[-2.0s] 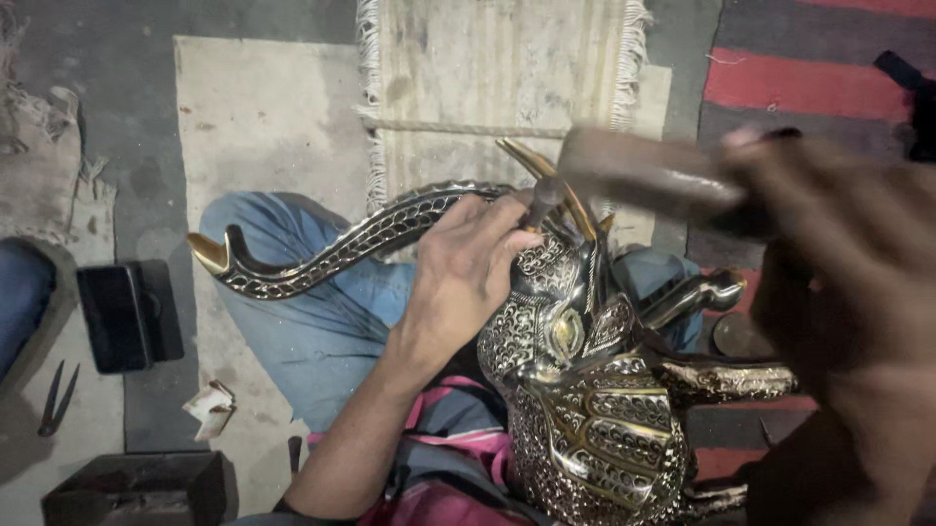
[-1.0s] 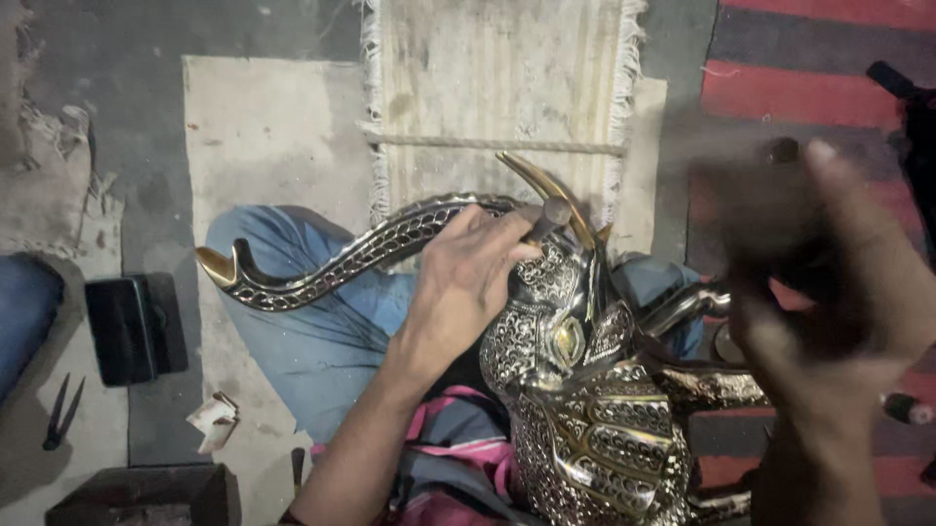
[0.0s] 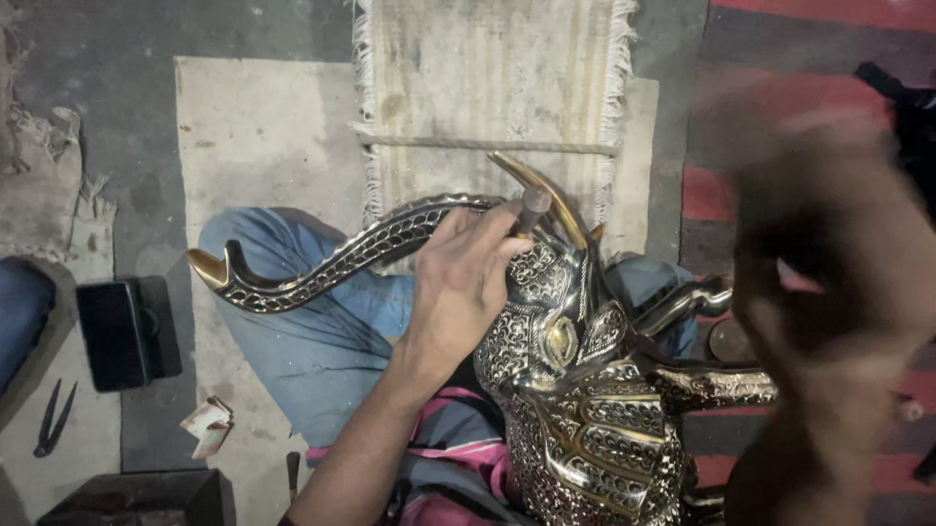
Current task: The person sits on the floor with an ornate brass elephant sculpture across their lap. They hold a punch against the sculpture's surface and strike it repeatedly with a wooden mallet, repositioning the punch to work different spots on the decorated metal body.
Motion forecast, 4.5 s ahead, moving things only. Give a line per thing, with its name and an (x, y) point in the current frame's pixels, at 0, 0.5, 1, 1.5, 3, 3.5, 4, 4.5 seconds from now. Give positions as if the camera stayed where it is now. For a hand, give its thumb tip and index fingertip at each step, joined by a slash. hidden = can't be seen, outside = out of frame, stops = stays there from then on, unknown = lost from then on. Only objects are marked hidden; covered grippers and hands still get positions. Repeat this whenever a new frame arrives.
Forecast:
dark wooden mallet: (790, 183) (648, 229) (792, 261) (815, 296) (746, 275) (713, 272) (724, 259) (733, 270)
small metal punch: (529, 215) (463, 187) (599, 236) (602, 249) (604, 250) (602, 252) (599, 251) (595, 264)
left hand: (519, 245)/(527, 199) (496, 226)/(479, 193) (547, 253)/(588, 226) (548, 250)/(591, 238) (544, 247)/(599, 233) (549, 248)/(601, 236) (549, 256)/(600, 236) (540, 265)/(591, 256)
right hand: (762, 231)/(744, 186) (626, 276)/(666, 197) (675, 288)/(746, 250) (712, 304)/(767, 266) (699, 288)/(712, 277) (711, 288)/(718, 257) (713, 280)/(720, 265) (701, 280)/(717, 254)

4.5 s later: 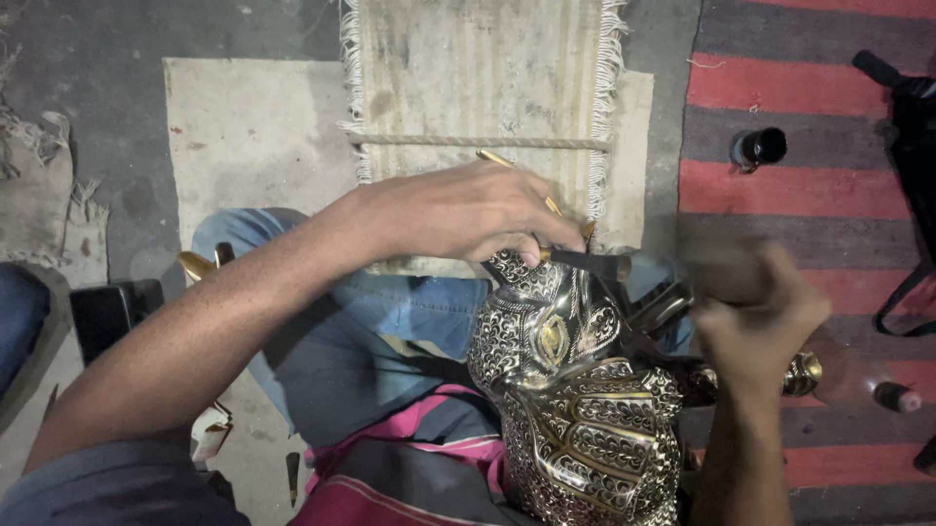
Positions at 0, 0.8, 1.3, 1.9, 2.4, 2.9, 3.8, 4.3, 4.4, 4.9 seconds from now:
dark wooden mallet: (727, 266) (734, 180) (691, 129) (723, 157) (769, 111) (726, 163) (648, 175) (627, 171) (612, 172) (638, 167)
small metal punch: (585, 262) (537, 187) (528, 192) (527, 195) (533, 195) (537, 194) (516, 212) (517, 197) (522, 202) (538, 208)
left hand: (530, 263)/(581, 254) (520, 228)/(520, 189) (513, 229)/(514, 191) (513, 229)/(513, 195) (511, 230)/(520, 195) (513, 229)/(524, 194) (516, 230)/(512, 199) (517, 233)/(502, 190) (520, 232)/(508, 194) (534, 243)/(530, 205)
right hand: (695, 276)/(711, 249) (714, 245)/(737, 205) (740, 178)/(749, 95) (719, 200)/(698, 149) (713, 193)/(729, 162) (717, 206)/(715, 195) (700, 195)/(688, 111) (616, 239)/(647, 183) (608, 236)/(636, 183) (650, 242)/(669, 172)

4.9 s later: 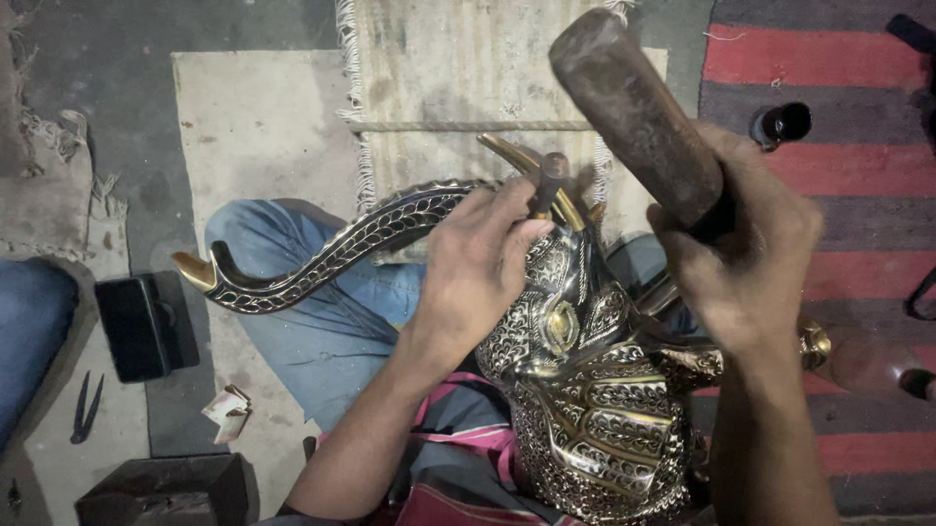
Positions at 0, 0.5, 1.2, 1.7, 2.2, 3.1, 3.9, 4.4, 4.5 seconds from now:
dark wooden mallet: (654, 139) (606, 163) (628, 133) (614, 118) (621, 135) (648, 128) (509, 169) (532, 164) (480, 142)
small metal punch: (547, 187) (523, 213) (534, 193) (537, 193) (534, 192) (496, 194) hidden hidden hidden
left hand: (544, 224)/(539, 183) (532, 228)/(525, 203) (526, 232)/(524, 187) (518, 233)/(526, 185) (535, 224)/(520, 188) (519, 218)/(500, 185) (510, 215)/(499, 195) stops
right hand: (667, 219)/(687, 143) (707, 191)/(676, 91) (728, 216)/(694, 136) (713, 171)/(687, 110) (732, 199)/(724, 107) (755, 227)/(776, 113) (623, 182)/(598, 119) (615, 179)/(636, 131) (620, 197)/(652, 155)

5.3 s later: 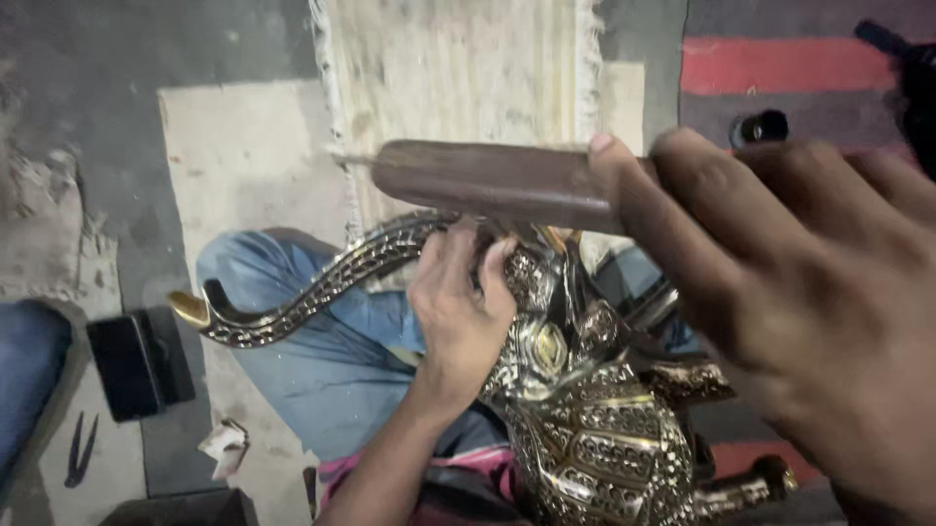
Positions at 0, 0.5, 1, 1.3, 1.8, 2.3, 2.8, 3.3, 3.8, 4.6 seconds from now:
dark wooden mallet: (548, 186) (497, 202) (578, 214) (742, 214) (750, 262) (791, 225) (717, 255) (667, 244) stops
small metal punch: hidden hidden hidden (553, 192) (584, 230) (585, 234) (583, 237) (582, 240) (580, 242) (540, 184)
left hand: (498, 241)/(483, 223) (494, 250)/(487, 235) (495, 246)/(481, 238) (533, 233)/(545, 174) (538, 253)/(575, 219) (527, 237)/(577, 220) (523, 236)/(582, 219) (515, 238)/(584, 222) (510, 229)/(581, 223) (509, 218)/(555, 171)
right hand: (689, 236)/(624, 142) (649, 231)/(599, 145) (708, 307)/(701, 197) (671, 295)/(707, 272) (661, 307)/(695, 288) (661, 289)/(711, 260) (655, 292)/(713, 250) (645, 295)/(704, 247) (641, 293)/(710, 229) (651, 293)/(711, 227)

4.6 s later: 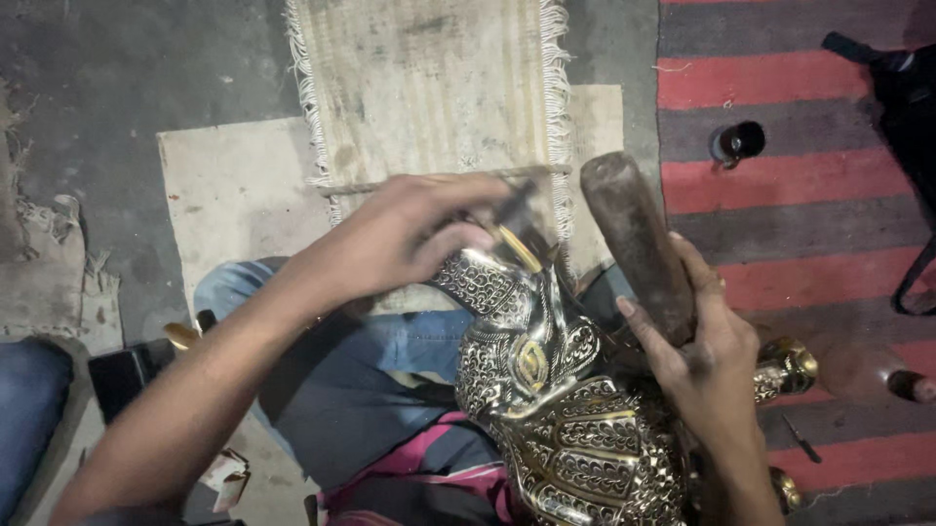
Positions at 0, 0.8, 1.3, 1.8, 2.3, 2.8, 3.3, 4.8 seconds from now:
dark wooden mallet: (643, 256) (620, 180) (653, 157) (676, 214) (632, 206) (607, 212) (732, 171) (697, 212)
small metal punch: (510, 206) (483, 211) (486, 216) (492, 217) (496, 215) (495, 217) (493, 198) (554, 242)
left hand: (483, 240)/(524, 193) (480, 254)/(477, 208) (477, 254)/(474, 209) (477, 251)/(482, 205) (480, 249)/(497, 217) (477, 242)/(491, 199) (474, 239)/(476, 194) (538, 286)/(550, 224)
right hand: (630, 306)/(682, 239) (686, 271)/(703, 160) (665, 258)/(660, 156) (719, 287)/(703, 229) (690, 284)/(693, 186) (677, 279)/(659, 199) (708, 223)/(684, 179) (672, 293)/(688, 272)

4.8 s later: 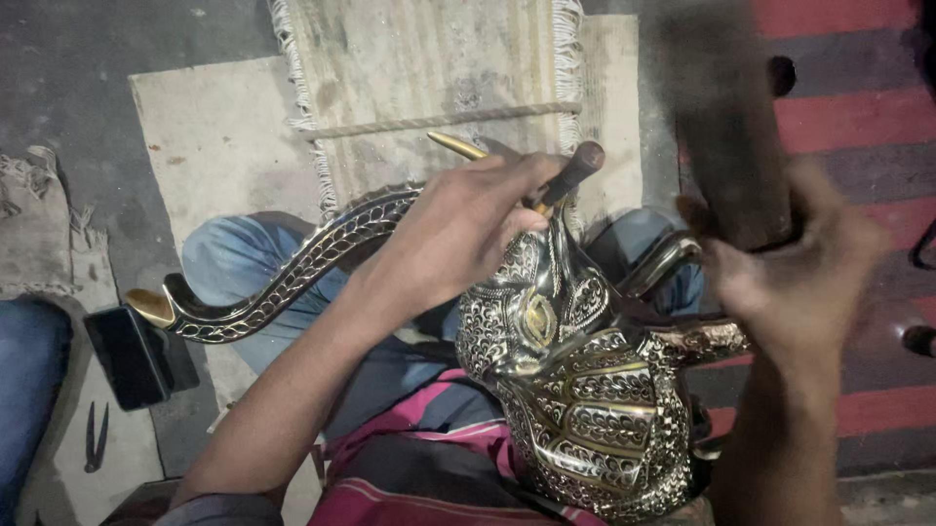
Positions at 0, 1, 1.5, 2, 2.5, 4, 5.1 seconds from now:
dark wooden mallet: (731, 139) (769, 173) (683, 167) (796, 154) (849, 165) (720, 108) (769, 194)
left hand: (549, 229)/(563, 159) (536, 210)/(566, 165) (510, 213)/(573, 165) (528, 222)/(578, 166) (506, 208)/(570, 169) (532, 214)/(545, 141) (508, 201)/(562, 148)
right hand: (697, 232)/(716, 209) (700, 197)/(722, 165) (740, 238)/(748, 216) (744, 249)/(749, 195) (723, 241)/(777, 169) (728, 183)/(760, 171) (716, 174)/(745, 173)

